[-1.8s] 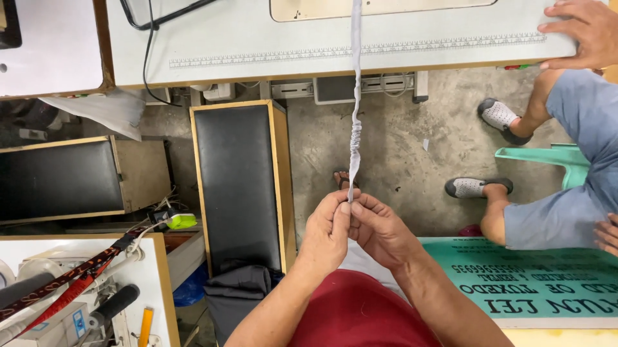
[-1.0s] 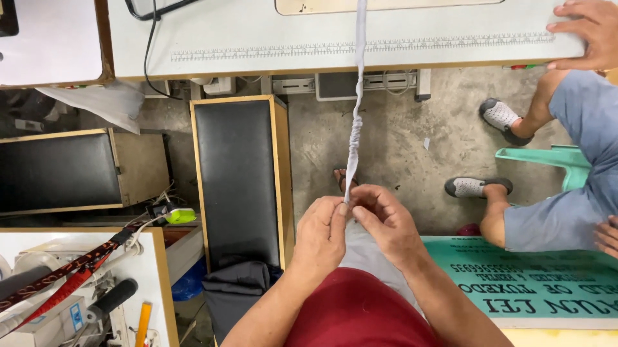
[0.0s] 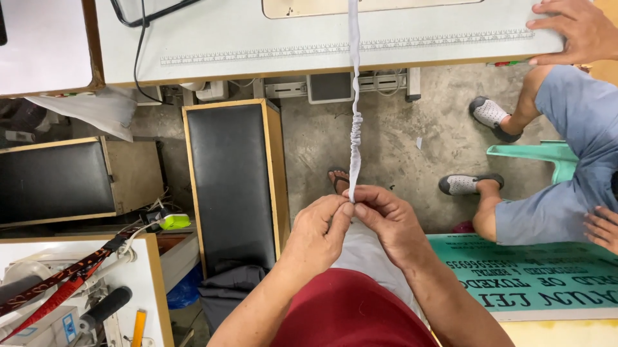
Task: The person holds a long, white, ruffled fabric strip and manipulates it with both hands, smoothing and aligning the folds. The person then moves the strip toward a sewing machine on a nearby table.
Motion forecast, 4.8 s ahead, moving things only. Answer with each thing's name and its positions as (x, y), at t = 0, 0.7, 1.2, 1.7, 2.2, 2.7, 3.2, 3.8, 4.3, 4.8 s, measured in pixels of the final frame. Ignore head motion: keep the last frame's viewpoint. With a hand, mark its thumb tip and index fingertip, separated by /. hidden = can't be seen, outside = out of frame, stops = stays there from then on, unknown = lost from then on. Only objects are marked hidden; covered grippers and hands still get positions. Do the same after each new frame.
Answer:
long white fabric strip: (355, 101) (358, 101) (357, 100) (356, 94) (360, 99) (357, 101) (355, 105) (359, 100) (372, 117) (363, 127)
left hand: (347, 206)/(353, 217) (348, 203)/(352, 218) (349, 204)/(350, 211) (353, 211)/(349, 220) (360, 207)/(366, 190) (352, 200)/(367, 195) (350, 205)/(358, 206) (357, 209)/(360, 213) (342, 329)/(337, 290) (351, 238)/(349, 204)
right hand: (353, 209)/(350, 196) (355, 211)/(352, 196) (349, 201)/(345, 188) (354, 194)/(348, 191) (364, 203)/(355, 205) (359, 205)/(352, 210) (352, 205)/(343, 191) (358, 195)/(352, 195) (374, 194)/(369, 195) (363, 206)/(356, 209)

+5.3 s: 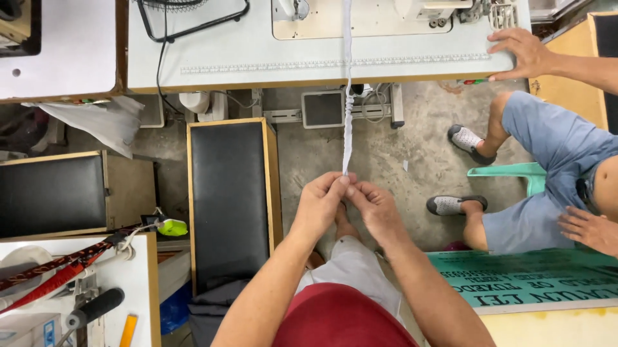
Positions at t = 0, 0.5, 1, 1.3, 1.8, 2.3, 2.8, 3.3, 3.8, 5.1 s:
long white fabric strip: (349, 94) (348, 104) (356, 100) (357, 105) (353, 102) (347, 109) (350, 109) (358, 114) (356, 112) (342, 122)
left hand: (345, 178)/(356, 175) (346, 194)/(353, 196) (354, 201)/(357, 206) (357, 202)/(358, 185) (352, 186)/(362, 191) (340, 197)/(349, 210) (349, 207)/(351, 220) (347, 212)/(351, 198) (355, 203)/(368, 200) (337, 221)/(338, 233)
right hand: (346, 183)/(342, 196) (340, 191)/(334, 179) (356, 182)/(350, 189) (359, 198)/(350, 206) (353, 202)/(347, 213) (351, 200)/(345, 187) (348, 199)/(341, 201) (364, 206)/(353, 215) (358, 214)/(350, 224) (335, 219)/(329, 211)

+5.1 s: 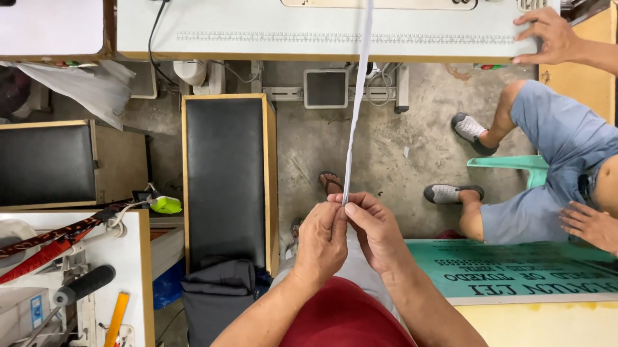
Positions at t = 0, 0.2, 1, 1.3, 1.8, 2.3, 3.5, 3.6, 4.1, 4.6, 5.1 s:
long white fabric strip: (357, 102) (360, 103) (366, 110) (369, 112) (354, 102) (355, 108) (376, 123) (379, 124) (382, 123) (367, 135) (365, 133)
left hand: (345, 209)/(346, 222) (348, 211)/(351, 223) (329, 220)/(335, 218) (362, 213)/(366, 200) (342, 203)/(350, 212) (340, 226)/(342, 237) (373, 231)/(378, 204) (377, 233)/(384, 210) (381, 226)/(389, 217) (361, 231)/(363, 240) (362, 244)/(358, 256)
right hand: (343, 206)/(337, 198) (345, 205)/(339, 202) (358, 207)/(349, 222) (364, 208)/(353, 221) (363, 204)/(354, 209) (350, 182)/(332, 185) (375, 219)/(365, 229) (379, 222)/(369, 233) (379, 228)/(369, 238) (369, 226)/(352, 214) (359, 226)/(351, 235)

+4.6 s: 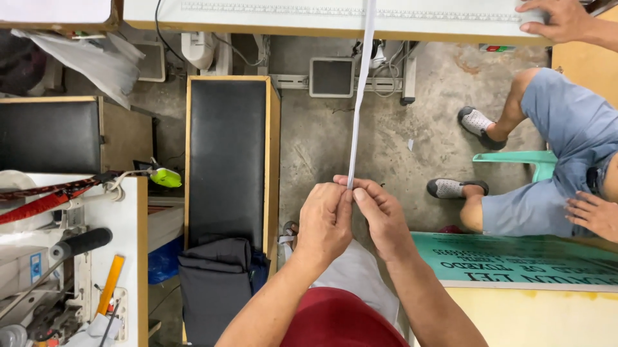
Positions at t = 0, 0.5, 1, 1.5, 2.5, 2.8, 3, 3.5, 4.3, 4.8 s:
long white fabric strip: (359, 95) (358, 96) (364, 103) (355, 101) (354, 110) (355, 122) (353, 126) (331, 122) (346, 129) (347, 148)
left hand: (349, 193)/(351, 204) (350, 208)/(346, 221) (335, 212)/(343, 199) (343, 201)/(358, 203) (336, 233)/(336, 247) (340, 232)/(352, 212) (347, 236)/(360, 224) (315, 225)/(323, 237) (332, 253)/(325, 267) (340, 254)/(353, 244)
right hand: (358, 190)/(343, 179) (349, 192)/(340, 200) (361, 197)/(348, 215) (344, 214)/(332, 225) (348, 207)/(336, 221) (354, 224)/(341, 241) (351, 235)/(339, 254) (341, 228)/(334, 218) (339, 224)/(328, 240) (343, 251)/(328, 273)

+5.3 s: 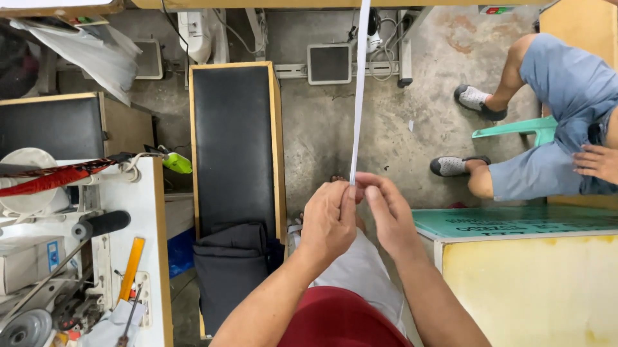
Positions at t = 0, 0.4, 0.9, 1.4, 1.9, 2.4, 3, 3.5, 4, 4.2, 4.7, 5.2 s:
long white fabric strip: (359, 93) (370, 95) (385, 88) (384, 107) (370, 101) (371, 110) (373, 109) (384, 120) (371, 124) (370, 120) (366, 125) (368, 137)
left hand: (352, 187)/(355, 205) (367, 204)/(367, 222) (381, 220)/(381, 232) (385, 212)/(392, 199) (367, 200)/(375, 207) (368, 217)/(370, 230) (374, 222)/(369, 234) (387, 218)/(392, 199) (368, 230)/(382, 225) (365, 222)/(379, 219) (359, 227)/(364, 237) (363, 249)/(364, 260)
right hand: (370, 186)/(357, 178) (364, 201)/(354, 195) (386, 194)/(377, 210) (388, 210)/(376, 230) (374, 215)/(362, 222) (389, 188)/(345, 188) (369, 203)/(362, 215) (388, 213)/(378, 237) (369, 232)/(356, 245) (367, 231)/(351, 233) (372, 228)/(357, 206) (363, 243)/(346, 230)

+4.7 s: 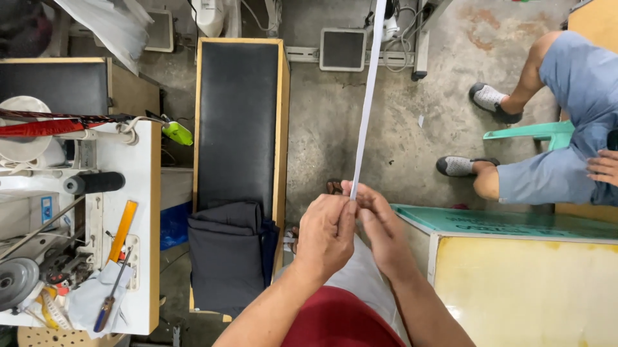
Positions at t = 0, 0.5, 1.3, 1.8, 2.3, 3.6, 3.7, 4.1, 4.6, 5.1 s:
long white fabric strip: (368, 99) (369, 113) (380, 123) (363, 120) (350, 117) (366, 130) (365, 136) (362, 143) (345, 141) (353, 155)
left hand: (350, 205)/(354, 217) (352, 229)/(353, 241) (361, 235)/(369, 215) (351, 223)/(364, 232) (329, 221)/(336, 229) (330, 237)/(342, 216) (345, 239)/(365, 220) (349, 262)/(359, 256) (329, 243)/(337, 249) (335, 269)/(335, 281)
right hand: (363, 208)/(351, 185) (353, 223)/(337, 209) (375, 225)/(355, 246) (354, 229)/(335, 248) (377, 209)/(350, 209) (360, 228)/(343, 249) (361, 233)/(345, 255) (351, 254)/(336, 278) (362, 220)/(340, 211) (341, 259)/(329, 238)

